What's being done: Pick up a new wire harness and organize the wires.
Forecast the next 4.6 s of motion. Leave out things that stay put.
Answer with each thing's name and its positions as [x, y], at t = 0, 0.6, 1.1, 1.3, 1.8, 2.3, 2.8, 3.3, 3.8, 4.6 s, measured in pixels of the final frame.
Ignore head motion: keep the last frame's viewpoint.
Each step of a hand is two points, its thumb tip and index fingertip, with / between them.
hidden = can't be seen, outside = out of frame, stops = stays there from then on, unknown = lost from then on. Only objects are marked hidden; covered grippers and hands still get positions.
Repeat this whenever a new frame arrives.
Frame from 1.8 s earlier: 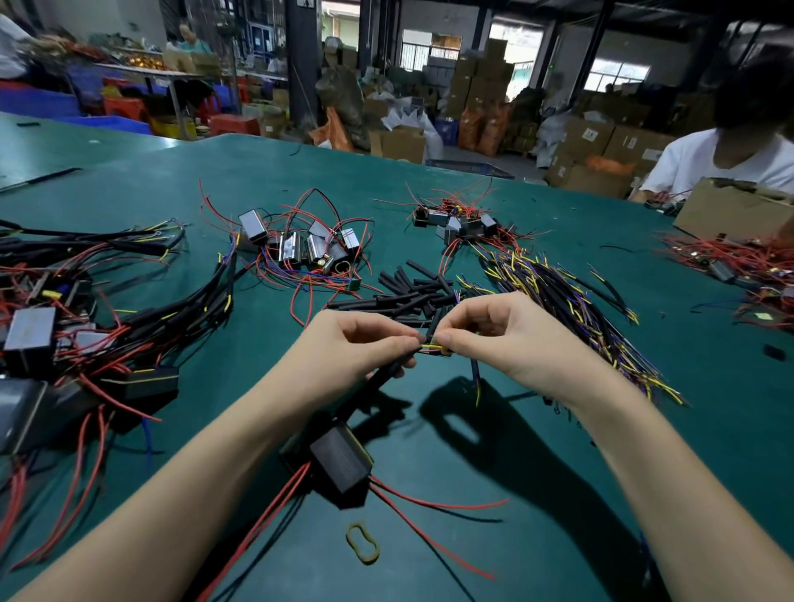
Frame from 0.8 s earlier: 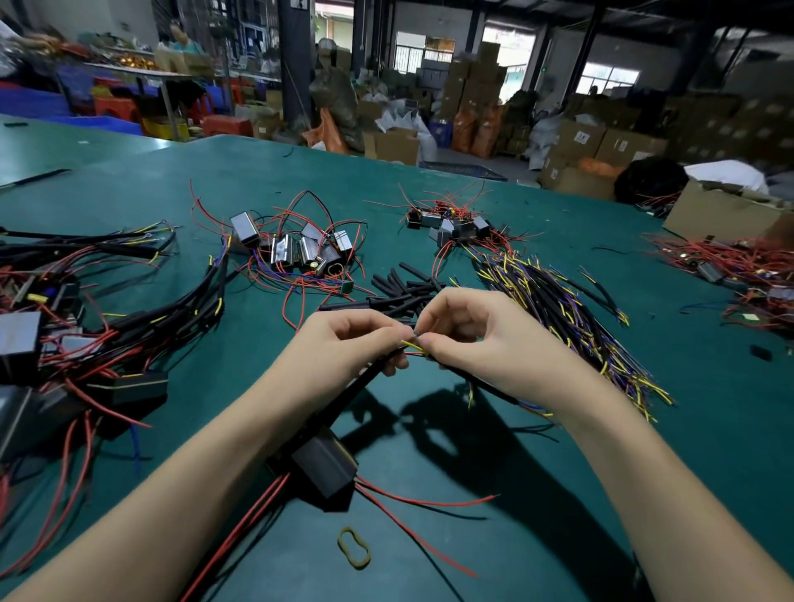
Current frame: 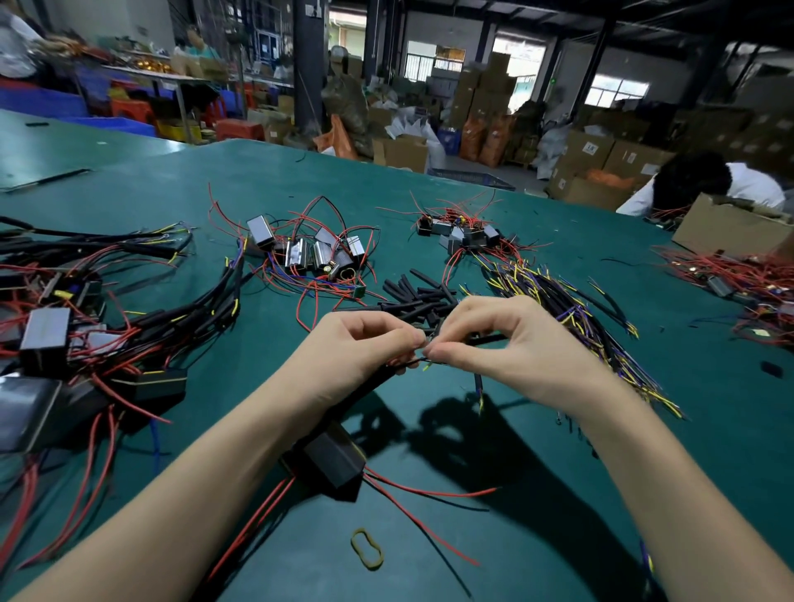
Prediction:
wire harness with gray metal boxes: [335, 451] [333, 447] [334, 445] [329, 447] [330, 453] [341, 458] [327, 454] [336, 444] [344, 440] [347, 437]
left hand: [423, 336]/[425, 351] [412, 333]/[414, 353] [410, 341]/[412, 346] [407, 350]/[406, 359] [404, 343]/[405, 360] [424, 344]/[420, 352] [399, 355]/[392, 374] [331, 279]/[325, 287] [360, 258]/[336, 318] [384, 323]/[353, 335]
right hand: [427, 353]/[427, 353] [417, 345]/[415, 342] [422, 343]/[422, 347] [417, 351]/[415, 353] [414, 343]/[412, 348] [422, 356]/[424, 361] [402, 351]/[399, 351] [414, 351]/[410, 353] [424, 357]/[417, 360] [427, 361]/[427, 364]

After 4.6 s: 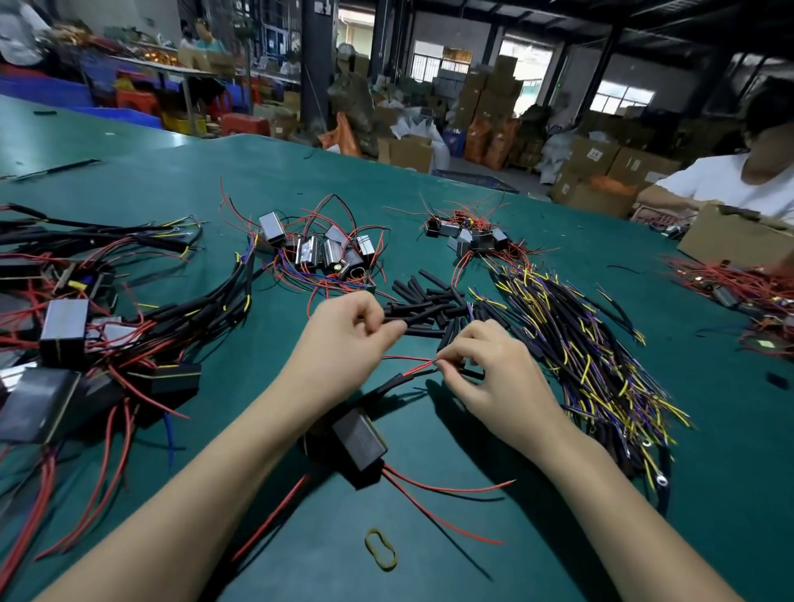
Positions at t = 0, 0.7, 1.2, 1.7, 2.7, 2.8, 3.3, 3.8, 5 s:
wire harness with gray metal boxes: [357, 436] [363, 442] [366, 441] [362, 436] [359, 428] [359, 428] [360, 436] [361, 426] [411, 358]
left hand: [398, 323]/[368, 334] [432, 348]/[430, 348] [433, 348]/[428, 355] [426, 338]/[427, 351] [412, 365]/[390, 370] [409, 357]/[392, 364] [417, 351]/[415, 357] [433, 351]/[432, 354] [465, 354]/[471, 347]
right hand: [439, 362]/[438, 365] [435, 355]/[437, 355] [432, 361]/[427, 362] [435, 360]/[427, 344] [454, 343]/[460, 340] [454, 341]/[459, 339] [454, 338]/[453, 335] [483, 348]/[484, 359] [482, 359]/[473, 355]

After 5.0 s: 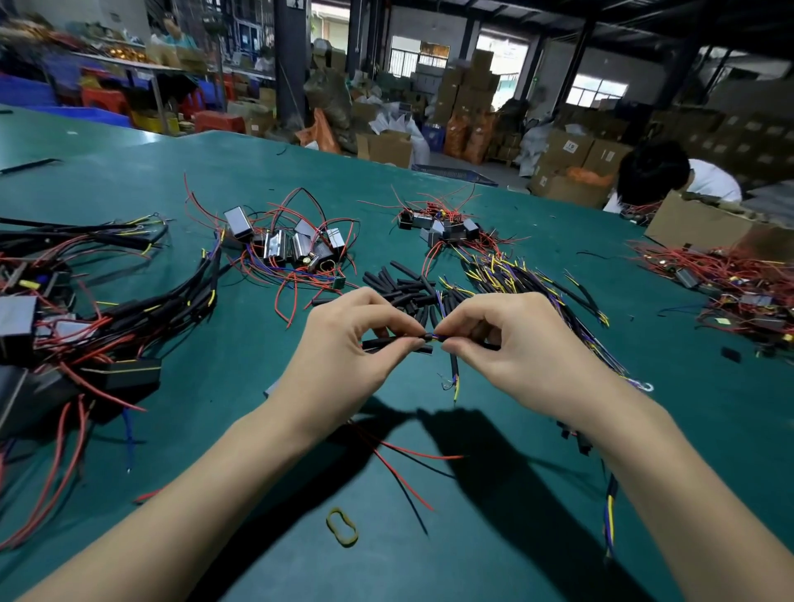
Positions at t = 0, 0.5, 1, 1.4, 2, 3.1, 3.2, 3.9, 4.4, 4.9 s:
wire harness with gray metal boxes: [371, 345] [381, 344] [386, 342] [375, 432] [325, 407] [321, 414] [318, 416] [315, 418] [330, 419] [341, 430]
left hand: [424, 338]/[428, 331] [427, 338]/[424, 332] [411, 340]/[417, 333] [416, 339]/[411, 340] [396, 346]/[392, 357] [402, 360]/[397, 366] [392, 364]/[385, 373] [376, 378]/[369, 387] [418, 360]/[396, 359] [420, 339]/[416, 345]
right hand: [441, 343]/[432, 340] [423, 338]/[419, 316] [441, 346]/[434, 321] [431, 331]/[432, 358] [432, 351]/[438, 361] [433, 351]/[434, 363] [428, 358]/[424, 368] [413, 371]/[421, 384] [421, 348]/[422, 355] [452, 349]/[444, 350]

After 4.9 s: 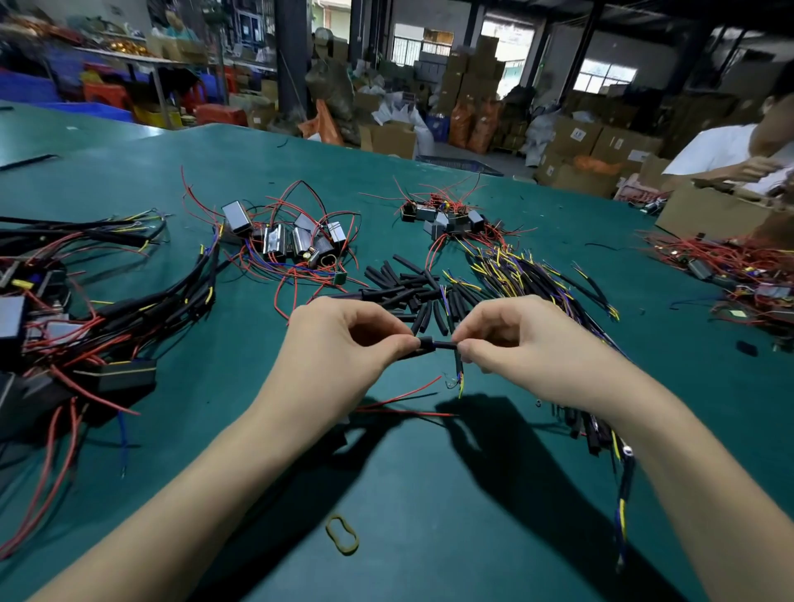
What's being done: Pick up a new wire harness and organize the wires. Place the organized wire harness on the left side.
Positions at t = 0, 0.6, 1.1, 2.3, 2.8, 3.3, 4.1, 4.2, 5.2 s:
wire harness with gray metal boxes: [340, 432] [393, 361] [305, 415] [114, 271] [148, 316] [128, 422] stops
left hand: [421, 337]/[418, 343] [413, 343]/[411, 337] [360, 359]/[344, 378] [90, 293]/[104, 264] [188, 374]/[176, 302] [262, 361]/[251, 325] [307, 318]/[290, 323] [301, 314]/[282, 319] [248, 248]/[256, 276]
right hand: [455, 346]/[447, 348] [442, 350]/[434, 359] [411, 352]/[397, 332] [238, 253]/[222, 248] [231, 327]/[191, 288] [315, 317]/[283, 298] [369, 237]/[359, 233] [364, 222]/[368, 218] [420, 105]/[410, 119]

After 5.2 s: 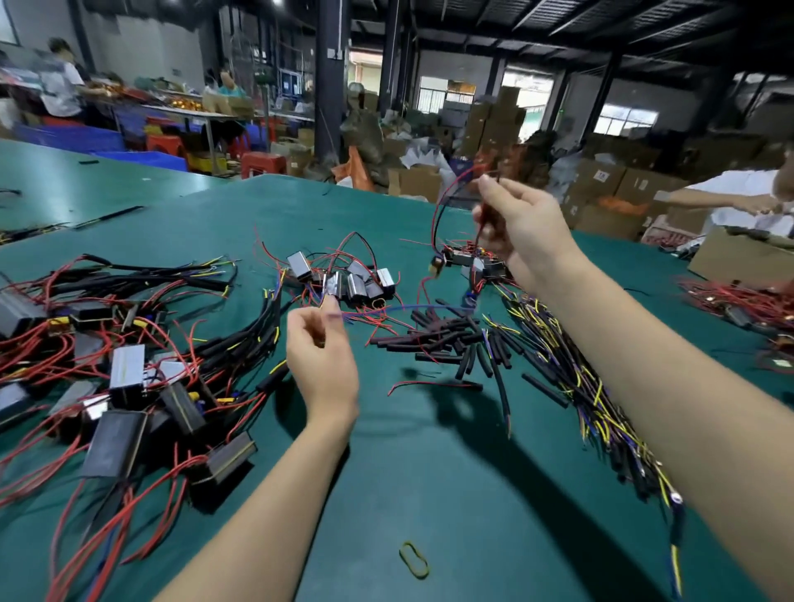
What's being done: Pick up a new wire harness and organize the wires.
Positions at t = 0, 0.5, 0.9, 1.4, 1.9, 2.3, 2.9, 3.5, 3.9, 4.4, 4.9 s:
small circuit board harness with red, black and blue wires: [469, 242] [459, 373] [491, 438] [475, 455] [433, 412] [451, 448] [451, 451] [453, 452] [454, 453] [453, 452] [453, 438]
black heat-shrink tube: [546, 390] [546, 390] [546, 390] [546, 390] [539, 383] [532, 347] [514, 313] [518, 312] [515, 314] [501, 329] [499, 340]
left hand: [326, 298]/[333, 323] [451, 310]/[483, 348] [441, 315]/[470, 359] [446, 342]/[463, 362] [419, 305]/[430, 315] [466, 345]/[474, 356] [479, 351]/[488, 366] [481, 350]/[491, 364] [482, 349]/[492, 363] [483, 352]/[481, 365] [499, 370]/[471, 362]
right hand: [478, 182]/[470, 194] [467, 317]/[457, 314] [455, 352]/[448, 343] [438, 352]/[431, 335] [546, 364]/[540, 367] [526, 333]/[525, 341] [523, 299]/[529, 304] [522, 301]/[540, 302] [522, 303]/[540, 304] [500, 320]/[511, 315] [491, 331]/[498, 337]

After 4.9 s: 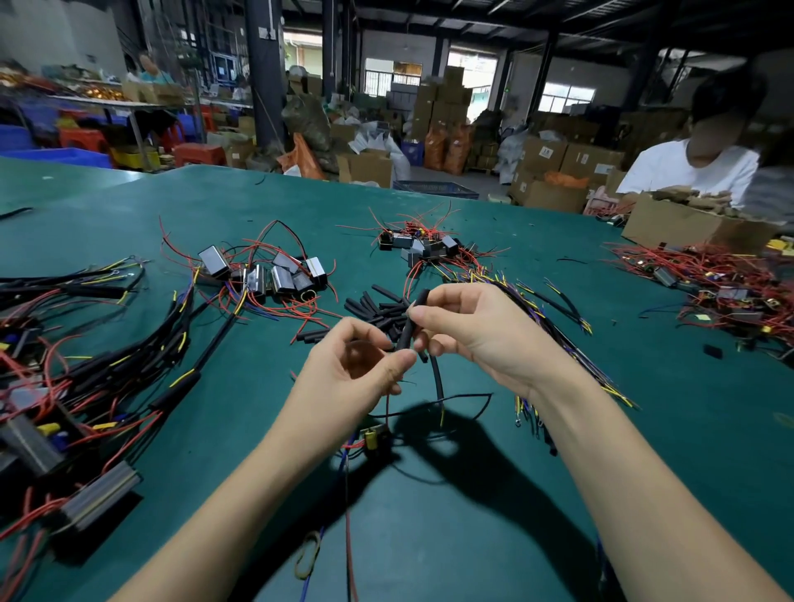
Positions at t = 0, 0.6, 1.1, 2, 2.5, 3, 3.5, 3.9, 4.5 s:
small circuit board harness with red, black and blue wires: [371, 436] [378, 416] [382, 408] [381, 420] [363, 433] [344, 420] [323, 433] [332, 442] [329, 430]
black heat-shrink tube: [411, 325] [407, 335] [403, 335] [402, 356] [361, 370] [349, 357] [340, 354] [356, 366] [341, 352]
black heat-shrink tube: hidden hidden hidden hidden hidden [417, 351] [436, 330] [473, 348] [478, 355]
left hand: [413, 357]/[389, 351] [396, 373]/[393, 356] [400, 371]/[399, 387] [401, 366]/[403, 373] [405, 374]/[398, 355] [373, 361]/[381, 352] [369, 342]/[377, 353] [389, 355]/[396, 369] [383, 352]/[398, 368]
right hand: [409, 315]/[415, 321] [401, 329]/[411, 330] [399, 332]/[412, 335] [413, 298]/[420, 308] [418, 255]/[412, 280] [414, 343]/[431, 346] [439, 310]/[445, 311] [460, 345]/[460, 339] [447, 346]/[438, 325]

